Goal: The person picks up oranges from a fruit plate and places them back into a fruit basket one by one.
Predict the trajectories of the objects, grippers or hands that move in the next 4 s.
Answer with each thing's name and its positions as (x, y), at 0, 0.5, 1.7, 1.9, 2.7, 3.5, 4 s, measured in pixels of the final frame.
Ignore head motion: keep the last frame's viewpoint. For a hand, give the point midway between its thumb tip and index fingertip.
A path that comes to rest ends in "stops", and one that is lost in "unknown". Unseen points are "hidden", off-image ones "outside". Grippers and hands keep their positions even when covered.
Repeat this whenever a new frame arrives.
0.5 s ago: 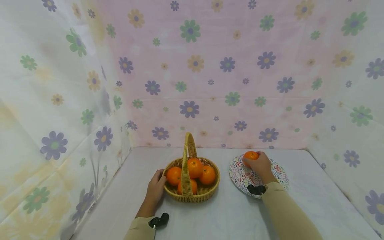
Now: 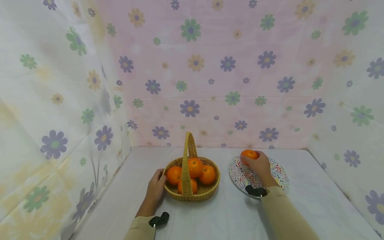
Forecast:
orange: (250, 158) (242, 159) (228, 161) (225, 163) (212, 171) (208, 176) (206, 177)
right hand: (245, 154) (240, 154) (222, 157) (219, 159) (207, 169) (202, 173) (200, 176)

